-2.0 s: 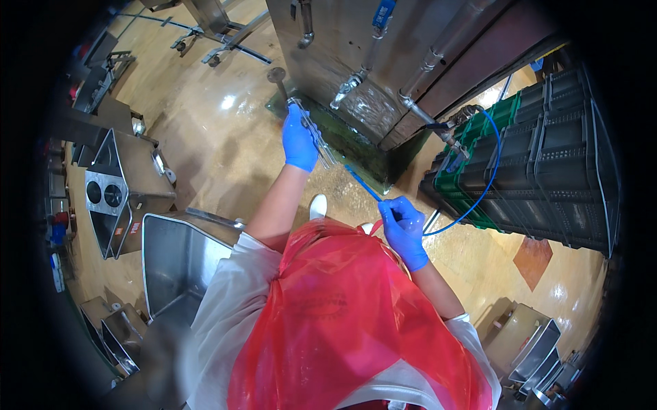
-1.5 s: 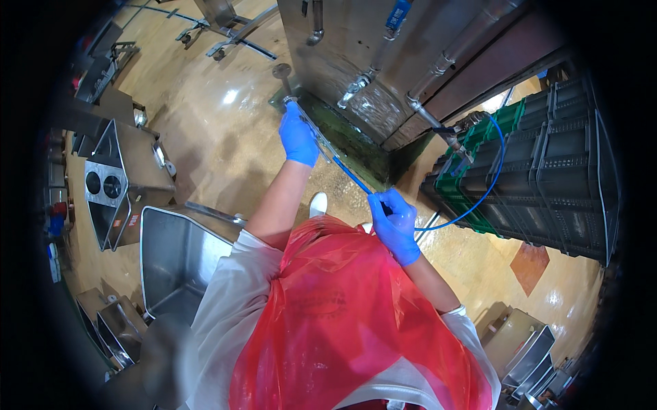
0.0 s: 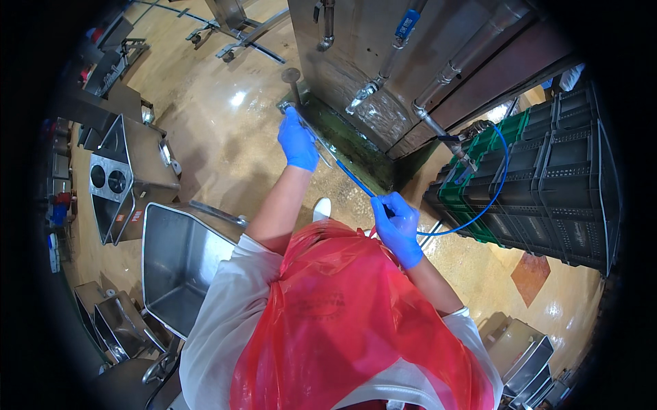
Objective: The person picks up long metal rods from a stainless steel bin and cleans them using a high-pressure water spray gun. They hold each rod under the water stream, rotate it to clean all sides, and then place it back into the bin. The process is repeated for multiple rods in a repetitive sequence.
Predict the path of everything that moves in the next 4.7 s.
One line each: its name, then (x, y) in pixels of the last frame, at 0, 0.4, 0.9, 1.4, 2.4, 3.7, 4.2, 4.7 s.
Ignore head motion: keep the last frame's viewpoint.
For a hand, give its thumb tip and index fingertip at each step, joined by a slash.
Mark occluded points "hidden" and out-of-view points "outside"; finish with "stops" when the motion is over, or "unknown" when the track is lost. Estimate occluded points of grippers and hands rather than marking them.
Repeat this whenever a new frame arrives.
pronged metal rod assembly: (310, 131) (310, 133) (311, 132) (322, 135) (327, 136) (326, 135) (334, 134) (347, 126)
thin blue hose: (491, 203) (491, 202) (496, 202) (494, 205) (487, 187) (486, 198) (488, 196) (505, 232)
left hand: (289, 108)/(300, 109) (287, 110)/(297, 118) (290, 107)/(303, 110) (298, 98)/(309, 109) (310, 106)/(317, 120) (309, 106)/(319, 111) (316, 110)/(325, 113) (344, 97)/(348, 102)
right hand: (376, 201)/(379, 204) (372, 182)/(374, 185) (400, 210)/(403, 213) (382, 207)/(385, 210) (356, 172)/(362, 177) (364, 184)/(368, 188) (359, 176)/(362, 181) (407, 219)/(410, 221)

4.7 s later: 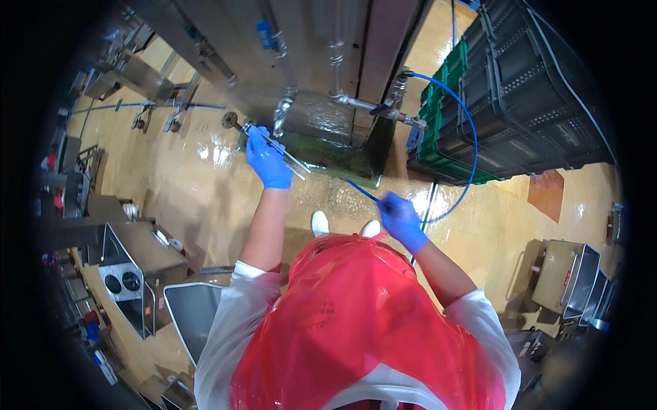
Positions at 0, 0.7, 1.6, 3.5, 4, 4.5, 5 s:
pronged metal rod assembly: (278, 151) (354, 93) (296, 181) (295, 187) (295, 188) (299, 179) (311, 177)
thin blue hose: (472, 176) (502, 175) (480, 139) stops
dark blue valve lever: (380, 110) (367, 98) stops
round metal connector cap: hidden hidden (323, 158) (326, 178) (327, 179) (322, 171) (337, 168)
left hand: (260, 127)/(269, 129) (354, 106)/(351, 94) (305, 189)/(302, 177) (313, 191)/(310, 180) (316, 191)/(313, 180) (315, 183)/(311, 174) (322, 183)/(320, 174)
right hand: (379, 205)/(384, 205) (436, 226)/(439, 225) (316, 165)/(316, 154) (324, 195)/(320, 168) (323, 195)/(323, 170) (322, 182)/(318, 161) (336, 180)/(330, 157)

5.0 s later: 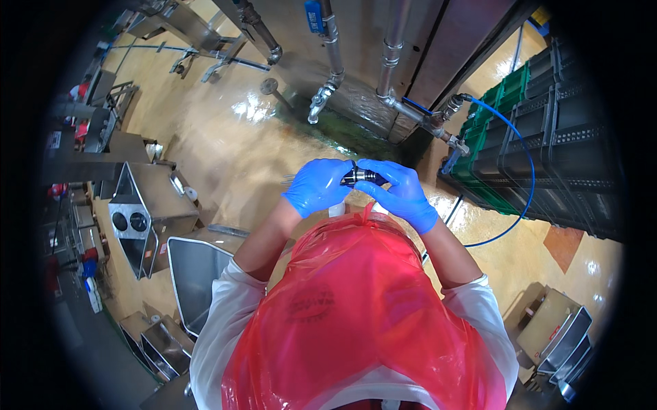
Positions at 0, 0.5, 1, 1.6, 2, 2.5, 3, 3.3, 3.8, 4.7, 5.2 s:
pronged metal rod assembly: (337, 177) (315, 186) (287, 164) (269, 147) (274, 144) (277, 144) (276, 144) (287, 147) (304, 148) (306, 161) (324, 157)
round metal connector cap: (365, 176) (354, 179) (322, 164) (295, 151) (299, 146) (296, 145) (310, 150) (288, 145) hidden hidden hidden
left hand: (347, 185)/(347, 175) (338, 192)/(337, 178) (305, 171)/(307, 162) (285, 157)/(290, 148) (287, 152)/(291, 141) (290, 152)/(295, 143) (293, 151)/(296, 142) (296, 158)/(298, 150) (301, 155)/(304, 149) (313, 180)/(319, 174) (321, 169)/(325, 166)
right hand: (362, 189)/(361, 163) (352, 189)/(350, 166) (315, 174)/(319, 159) (285, 162)/(305, 126) (291, 158)/(305, 124) (297, 151)/(308, 117) (300, 154)/(309, 116) (287, 163)/(285, 135) (292, 145)/(310, 145) (298, 159)/(317, 156) (310, 149)/(324, 153)

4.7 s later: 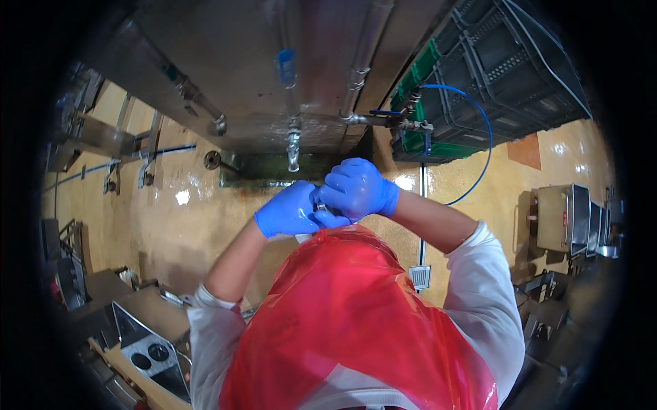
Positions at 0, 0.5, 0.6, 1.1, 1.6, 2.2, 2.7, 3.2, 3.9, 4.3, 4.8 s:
pronged metal rod assembly: (321, 207) (323, 196) (322, 194) (322, 189) (296, 168) (300, 182) (305, 186) (311, 173) (214, 186) (184, 191) (112, 222)
left hand: (334, 220)/(334, 212) (325, 208)/(325, 203) (323, 205)/(321, 201) (306, 197)/(299, 185) (294, 153)/(294, 146) (312, 139)/(286, 153) (308, 139)/(284, 141) (314, 159)/(312, 137) (179, 239)/(182, 238) (209, 319)/(214, 320) (110, 279)/(113, 279)
right hand: (318, 209)/(333, 197) (310, 196)/(324, 193) (309, 193)/(322, 192) (313, 177)/(316, 170) (282, 171)/(283, 167) (284, 163)/(282, 162) (283, 165)/(281, 159) (297, 177)/(291, 163) (294, 194)/(295, 192) (187, 196)/(185, 189) (119, 227)/(117, 221)

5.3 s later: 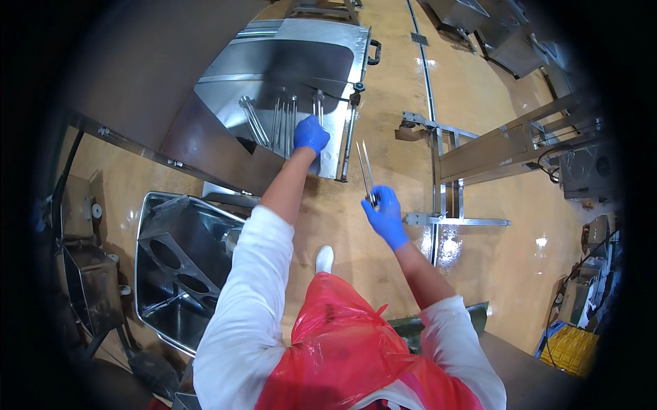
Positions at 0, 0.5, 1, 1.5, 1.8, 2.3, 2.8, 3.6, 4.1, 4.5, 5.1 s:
pronged metal rod assembly: (366, 174) (328, 121) (336, 123) (328, 119) (327, 122) hidden hidden hidden hidden hidden hidden
pronged metal rod assembly: (318, 109) (276, 210) (321, 212) (304, 239) (306, 232) (411, 299) outside outside outside outside outside
round metal connector cap: (374, 200) (333, 144) (339, 146) (328, 139) (327, 142) hidden hidden hidden hidden hidden hidden
round metal connector cap: (319, 94) (268, 182) (322, 183) (303, 213) (306, 207) (438, 287) outside outside outside outside outside
left hand: (322, 130)/(317, 128) (292, 239)/(289, 237) (320, 241)/(318, 238) (309, 268)/(307, 266) (311, 264)/(310, 263) (378, 306)/(379, 303) outside outside outside outside outside
right hand: (366, 203)/(374, 196) (326, 149)/(332, 135) (341, 159)/(357, 136) (323, 142)/(329, 135) (322, 145)/(332, 133) (416, 300)/(429, 286) outside outside outside outside outside

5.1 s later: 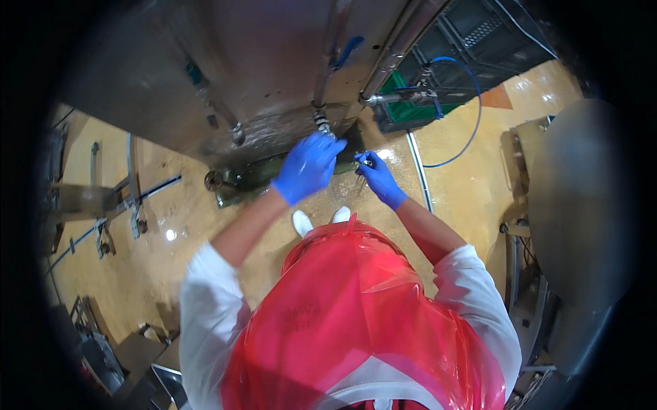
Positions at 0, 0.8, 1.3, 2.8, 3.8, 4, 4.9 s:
pronged metal rod assembly: (363, 169) hidden hidden (363, 174) (344, 186) (341, 187) (327, 189)
round metal connector cap: (364, 162) hidden hidden (391, 158) (376, 165) (374, 166) (371, 162)
left hand: (339, 160)/(346, 147) (372, 183)/(370, 178) (383, 175)/(375, 176) (381, 168)/(374, 167) (365, 179)/(358, 178) (361, 179)/(355, 179) (355, 179)/(348, 180)
right hand: (355, 169)/(355, 162) (374, 166)/(370, 176) (386, 157)/(385, 172) (395, 157)/(386, 154) (382, 173)/(368, 161) (377, 176)/(364, 160) (372, 177)/(359, 162)

